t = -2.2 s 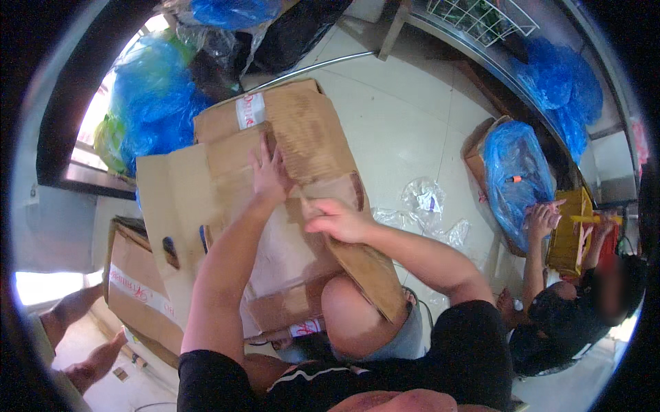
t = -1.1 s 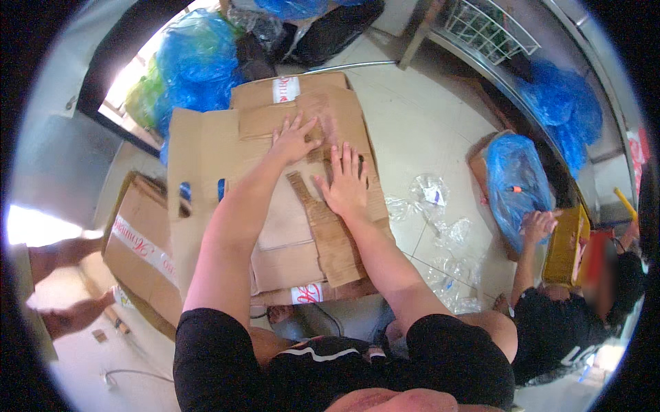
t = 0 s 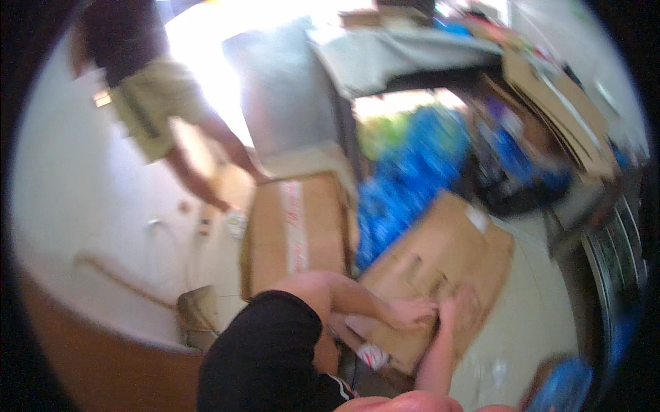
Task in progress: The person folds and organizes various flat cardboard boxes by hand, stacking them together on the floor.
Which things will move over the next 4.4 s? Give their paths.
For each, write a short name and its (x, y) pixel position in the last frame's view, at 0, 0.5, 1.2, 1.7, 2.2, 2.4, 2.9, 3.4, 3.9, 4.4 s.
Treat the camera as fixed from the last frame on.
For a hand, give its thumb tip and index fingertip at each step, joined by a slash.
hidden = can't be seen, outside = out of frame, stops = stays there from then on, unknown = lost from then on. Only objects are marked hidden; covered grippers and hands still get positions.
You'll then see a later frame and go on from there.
folded cardboard box with printed tape: (428, 283) (437, 297) (511, 226) (282, 230) (304, 231) (309, 236) stops
cardboard box with blue plastic liner: (559, 386) (559, 386) (559, 386) (559, 386) (559, 386) (559, 386) (559, 386) (559, 386) (550, 404) outside
left hand: (424, 325)/(437, 311) (422, 321)/(437, 308) (389, 210)/(396, 196) (304, 228)/(295, 213) (323, 242)/(320, 227) (321, 245)/(318, 229) (359, 221)/(365, 207) (401, 259)/(411, 250) (349, 279)/(355, 272) (436, 308)/(438, 307)
right hand: (446, 287)/(464, 285) (384, 371)/(398, 338) (557, 272)/(561, 250) (284, 289)/(288, 287) (380, 305)/(379, 299) (462, 320)/(465, 311) (509, 397)/(515, 398) (571, 374)/(586, 372) (538, 373)/(537, 376) (563, 408)/(562, 410)

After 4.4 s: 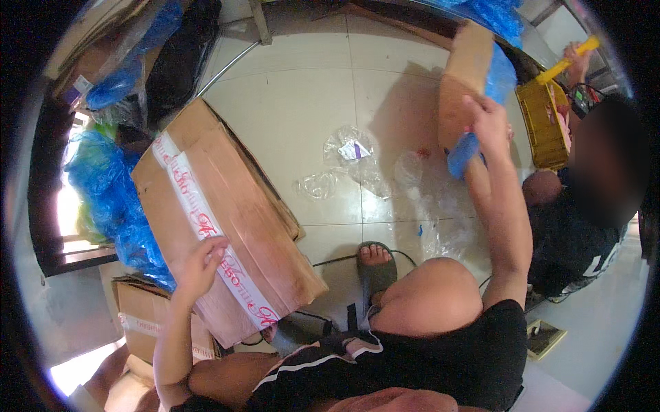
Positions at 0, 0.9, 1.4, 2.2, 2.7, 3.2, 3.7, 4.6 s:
folded cardboard box with printed tape: (150, 324) (150, 324) (150, 324) (150, 324) (150, 324) (150, 324) (150, 324) (171, 337)
open carton holding flattened cardboard: (155, 319) (155, 319) (155, 319) (155, 319) (155, 319) (155, 319) (155, 319) (177, 340)
stack of flattened taped cardboard: (222, 221) (222, 221) (222, 221) (226, 230) (210, 201) (205, 219) (184, 233) (184, 233)
cardboard box with blue plastic liner: (474, 93) (447, 117) stops
left hand: (219, 249)/(222, 240) (217, 275)/(215, 259) (217, 280)/(215, 263) (190, 283)/(191, 281) (199, 250)/(187, 244) (189, 262)/(175, 251) (213, 355)/(206, 367) (202, 379)/(207, 376)
right hand: (465, 97)/(466, 97) (418, 72)/(431, 63) (371, 131)/(374, 107) (322, 296)/(272, 288) (291, 232)/(262, 232) (263, 226)/(242, 207) (228, 328)/(198, 332) (194, 305)/(200, 302)

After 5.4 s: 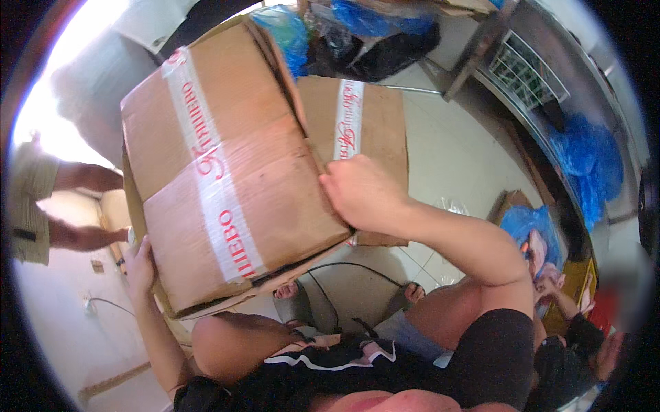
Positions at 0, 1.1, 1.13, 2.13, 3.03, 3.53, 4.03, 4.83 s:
folded cardboard box with printed tape: (222, 165) (336, 156) (337, 156) (330, 149) (355, 155) (422, 122) (443, 117) (418, 104)
open carton holding flattened cardboard: (232, 180) (340, 168) (342, 167) (335, 160) (350, 171) (416, 135) (434, 138) (410, 124)
stack of flattened taped cardboard: (361, 129) hidden hidden hidden (442, 170) (422, 178) (405, 184) (393, 191)
left hand: (148, 236)/(152, 240) (234, 200)/(231, 196) (238, 203)/(235, 199) (276, 207)/(273, 203) (286, 189)/(304, 190) (329, 129)/(353, 130) (301, 118)/(316, 116) (329, 123)/(351, 123)
right hand: (326, 183)/(343, 192) (405, 220)/(403, 224) (403, 221)/(401, 225) (410, 176)/(411, 181) (396, 213)/(396, 217) (444, 171)/(445, 174) (435, 154)/(436, 154) (443, 159)/(445, 156)

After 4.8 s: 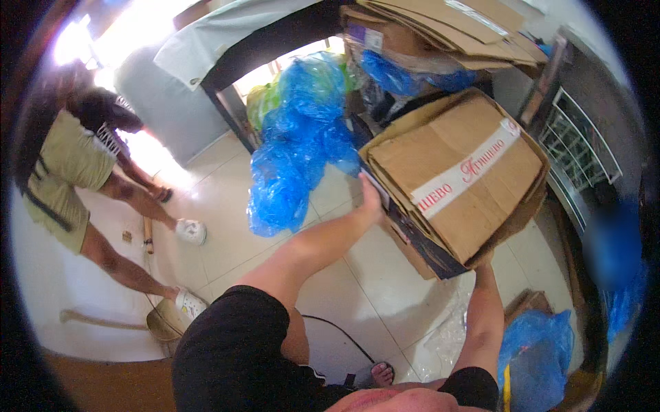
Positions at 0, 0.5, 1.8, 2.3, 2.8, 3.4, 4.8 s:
open carton holding flattened cardboard: (452, 191) (461, 187) (462, 181) stops
stack of flattened taped cardboard: (418, 257) (510, 231) stops
stained cardboard box with handle slots: (567, 252) (567, 252) (567, 252) (582, 280) (578, 278) (562, 267) (554, 302)
left hand: (372, 174)/(396, 179) (371, 179)/(360, 153) (435, 271)/(475, 250) (430, 273)/(468, 247) (429, 269)/(468, 242) (437, 270)/(474, 241) (487, 348)/(476, 337)
right hand: (484, 235)/(487, 232) (475, 232)/(465, 245) (550, 289)/(556, 288) (561, 279)/(565, 275) (558, 288)/(558, 289) (525, 238)/(522, 237) (507, 344)/(519, 330)

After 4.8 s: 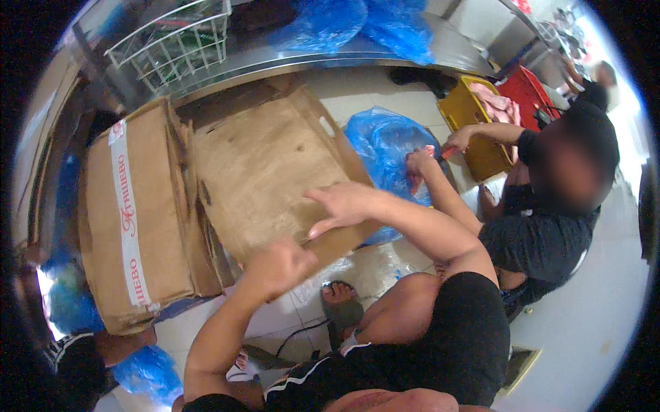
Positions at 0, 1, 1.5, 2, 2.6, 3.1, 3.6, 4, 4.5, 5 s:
stained cardboard box with handle slots: (278, 180) (299, 180) (300, 196) (294, 191) (300, 203) (302, 208) (316, 217) (323, 219) (303, 213) (294, 196)
left hand: (310, 264)/(298, 266) (271, 252)/(259, 248) (339, 253)/(334, 236) (310, 243)/(273, 218) (343, 288)/(316, 270) (233, 192)/(240, 190) (239, 213)/(234, 199) (289, 265)/(273, 218) (308, 258)/(289, 215) (272, 186)/(245, 165)
right hand: (316, 239)/(313, 207) (377, 161)/(378, 157) (358, 200)/(369, 180) (355, 180)/(377, 164) (377, 214)/(383, 180) (375, 229)/(372, 203) (348, 219)/(348, 189) (341, 214)/(337, 190) (290, 151)/(306, 134) (289, 139)/(288, 126)

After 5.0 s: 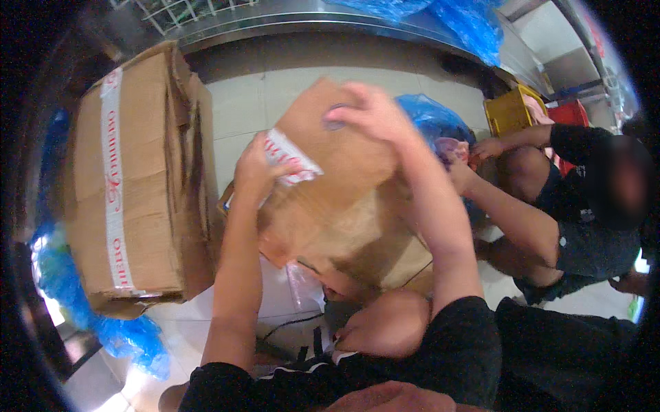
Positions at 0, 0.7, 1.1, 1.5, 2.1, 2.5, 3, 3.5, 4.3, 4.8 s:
stained cardboard box with handle slots: (330, 196) (111, 237) (173, 237) (157, 254) (143, 247) (156, 241) (165, 235) (131, 258) (163, 224) (127, 254)

